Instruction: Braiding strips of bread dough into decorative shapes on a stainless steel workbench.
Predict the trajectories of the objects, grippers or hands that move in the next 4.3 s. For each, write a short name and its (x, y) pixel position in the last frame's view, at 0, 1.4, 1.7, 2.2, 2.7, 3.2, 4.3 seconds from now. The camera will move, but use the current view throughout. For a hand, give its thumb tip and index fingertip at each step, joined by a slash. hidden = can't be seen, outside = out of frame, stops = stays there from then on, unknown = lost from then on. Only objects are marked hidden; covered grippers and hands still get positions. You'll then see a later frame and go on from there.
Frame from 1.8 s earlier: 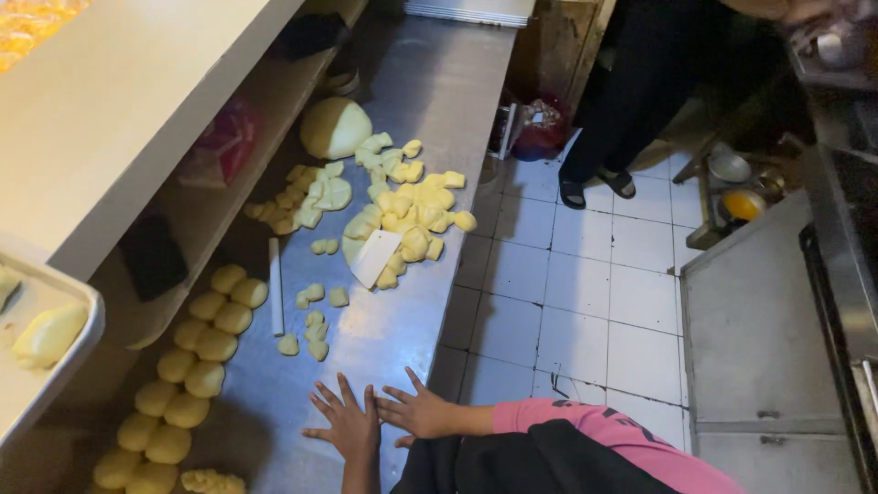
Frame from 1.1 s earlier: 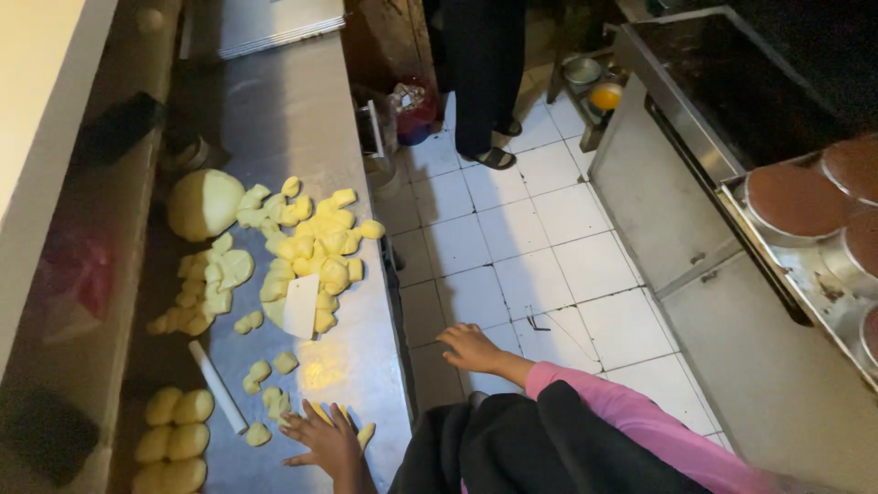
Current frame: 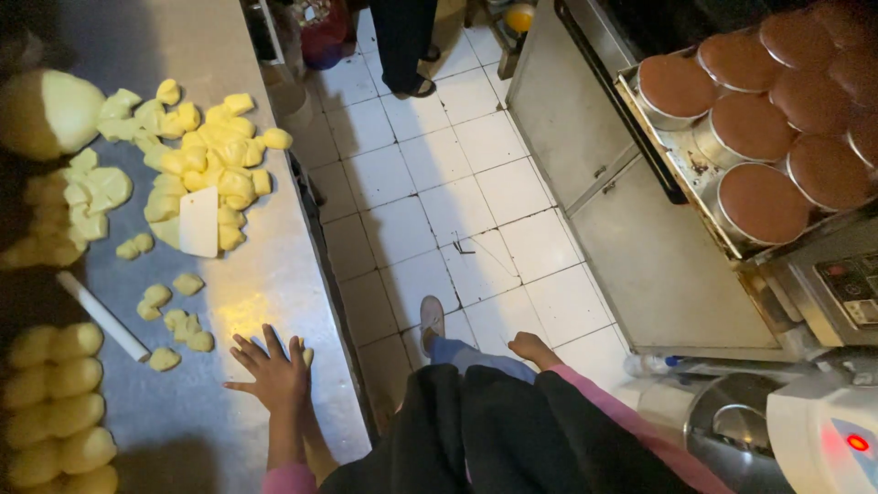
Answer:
yellow dough strand: (299, 357) (314, 418) (306, 362) (303, 364) (301, 366) (288, 381) (280, 352)
left hand: (296, 339)/(263, 324) (321, 362)/(278, 359) (299, 342)/(259, 340) (278, 339)/(253, 341) (290, 379)/(262, 379) (299, 385)/(269, 389) (302, 358)/(273, 350)
right hand: (509, 342)/(518, 346) (504, 377)/(511, 378) (468, 318)/(478, 318) (428, 309)/(421, 301) (338, 396)/(301, 381) (305, 379)/(272, 364) (302, 347)/(267, 343)

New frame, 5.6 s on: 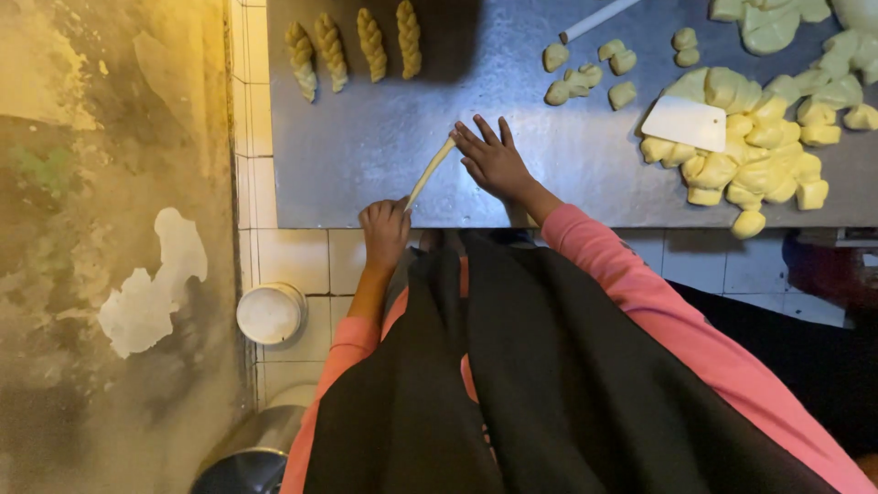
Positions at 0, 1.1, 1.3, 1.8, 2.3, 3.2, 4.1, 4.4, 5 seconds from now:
yellow dough strand: (431, 169) (426, 211) (432, 212) (451, 214) (472, 216) stops
yellow dough strand: (558, 92) (541, 157) hidden hidden hidden hidden (502, 236) hidden hidden
left hand: (409, 212)/(406, 196) (455, 184)/(455, 145) (456, 174)/(450, 133) (451, 187)/(442, 150) (514, 222)/(524, 190) (517, 214)/(528, 180) (472, 262)/(486, 222) (467, 241)/(483, 215) (526, 170)/(538, 135)
right hand: (463, 161)/(451, 134) (555, 151)/(557, 132) (521, 219)/(519, 199) (474, 132)/(503, 95) (472, 219)/(495, 182) (474, 233)/(493, 203) (473, 265)/(498, 233) (470, 253)/(497, 226) (533, 167)/(564, 147)

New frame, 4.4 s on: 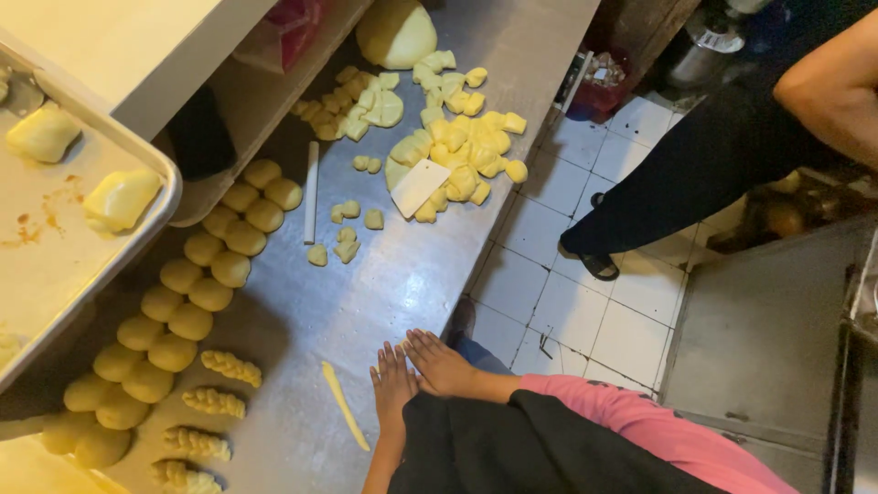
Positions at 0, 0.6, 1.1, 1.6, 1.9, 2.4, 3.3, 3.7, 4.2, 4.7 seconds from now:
yellow dough strand: hidden hidden hidden hidden (407, 346) (411, 338) (420, 323) (401, 337) (379, 358) (403, 388)
left hand: (410, 370)/(396, 344) (380, 292)/(358, 271) (378, 283)/(363, 258) (400, 315)/(388, 288) (430, 363)/(416, 331) (408, 285)/(397, 266) (429, 352)/(422, 324) (383, 335)/(382, 330) (352, 339)/(348, 338) (381, 358)/(361, 340)
right hand: (418, 375)/(407, 340) (374, 290)/(373, 260) (375, 280)/(368, 248) (401, 310)/(392, 283) (435, 351)/(422, 322) (407, 276)/(407, 245) (453, 325)/(435, 306) (437, 325)/(437, 319) (422, 371)/(406, 360) (422, 346)/(408, 339)

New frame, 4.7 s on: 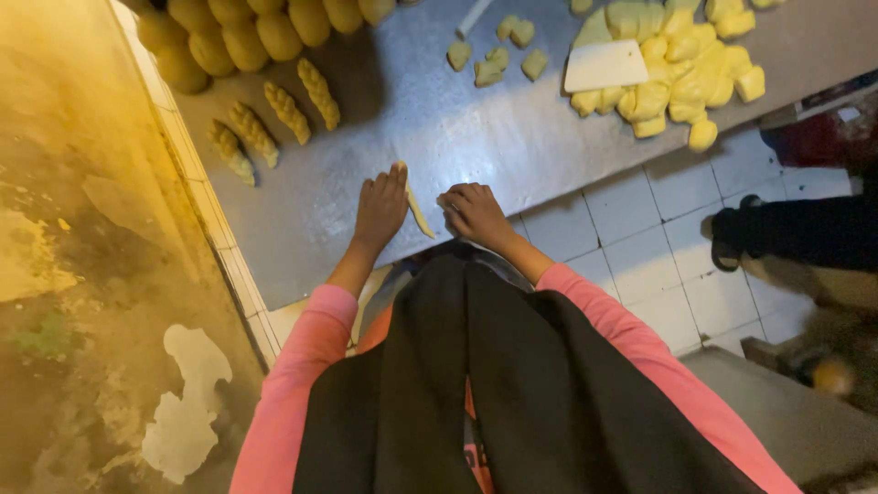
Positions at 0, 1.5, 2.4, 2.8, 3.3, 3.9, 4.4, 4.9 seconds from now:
yellow dough strand: (458, 55) hidden hidden (568, 320) (577, 310) (582, 287) (586, 264) (540, 227)
left hand: (406, 194)/(402, 165) (465, 253)/(473, 216) (579, 270)/(592, 250) (568, 290)/(552, 284) (558, 306)/(560, 289) (554, 294)/(557, 290) (546, 254)/(555, 244) (499, 219)/(520, 196)
right hand: (448, 214)/(441, 198) (463, 180)/(486, 138) (543, 269)/(546, 259) (540, 313)/(542, 305) (559, 294)/(555, 291) (558, 295)/(554, 296) (562, 254)/(564, 247) (532, 225)/(534, 206)

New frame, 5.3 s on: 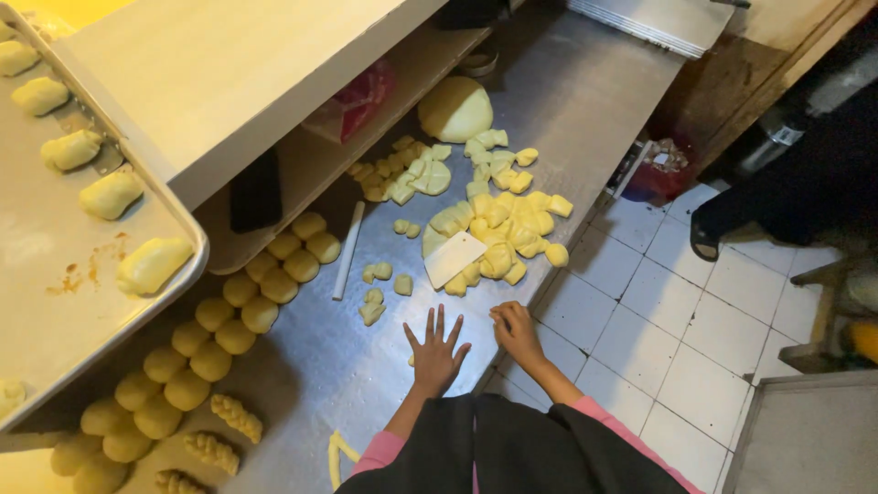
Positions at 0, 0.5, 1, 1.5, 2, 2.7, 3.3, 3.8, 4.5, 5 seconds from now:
yellow dough strand: (418, 360) (414, 346) (410, 333) (439, 359) (450, 378) (455, 367) hidden hidden (449, 365) (451, 358)
left hand: (471, 346)/(462, 315) (457, 300)/(446, 268) (462, 309)/(440, 275) (483, 369)/(455, 335) (498, 414)/(472, 374) (460, 380)/(447, 352) (423, 303)/(396, 283) (434, 323)/(412, 300) (463, 404)/(443, 373) (455, 373)/(433, 351)
right hand: (496, 319)/(492, 311) (524, 335)/(520, 328) (526, 351)/(521, 344) (528, 421)/(522, 413) (529, 480)/(523, 471) (442, 397)/(445, 355) (423, 304)/(415, 278) (434, 327)/(419, 299) (467, 388)/(464, 355) (446, 360)/(458, 325)

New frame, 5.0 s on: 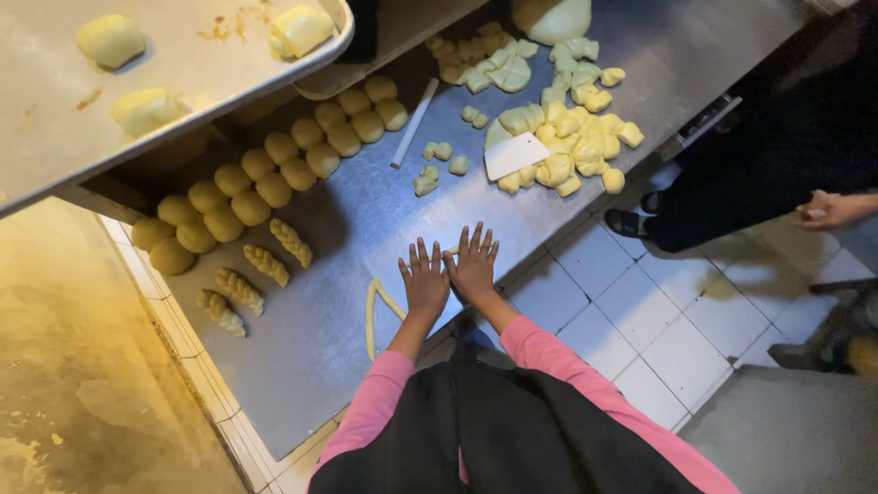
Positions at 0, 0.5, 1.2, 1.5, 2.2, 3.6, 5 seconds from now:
yellow dough strand: (370, 320) (370, 320) (370, 320) (370, 320) (370, 320) (383, 280) (389, 259)
yellow dough strand: (391, 303) (391, 303) (391, 303) (391, 303) (391, 303) (357, 268) (368, 292)
yellow dough strand: (450, 252) (431, 222) (428, 240) (394, 278) (392, 275) (347, 260) (398, 276)
left hand: (449, 267)/(436, 242) (417, 208)/(391, 187) (425, 255)/(417, 250) (410, 304)/(395, 292) (411, 312)/(393, 288) (349, 260)/(343, 257) (411, 286)/(403, 276)
right hand: (444, 252)/(467, 226) (431, 195)/(442, 165) (445, 216)/(443, 214) (390, 261)/(385, 263) (379, 248)/(392, 223) (388, 300)/(404, 292) (408, 257)/(410, 250)

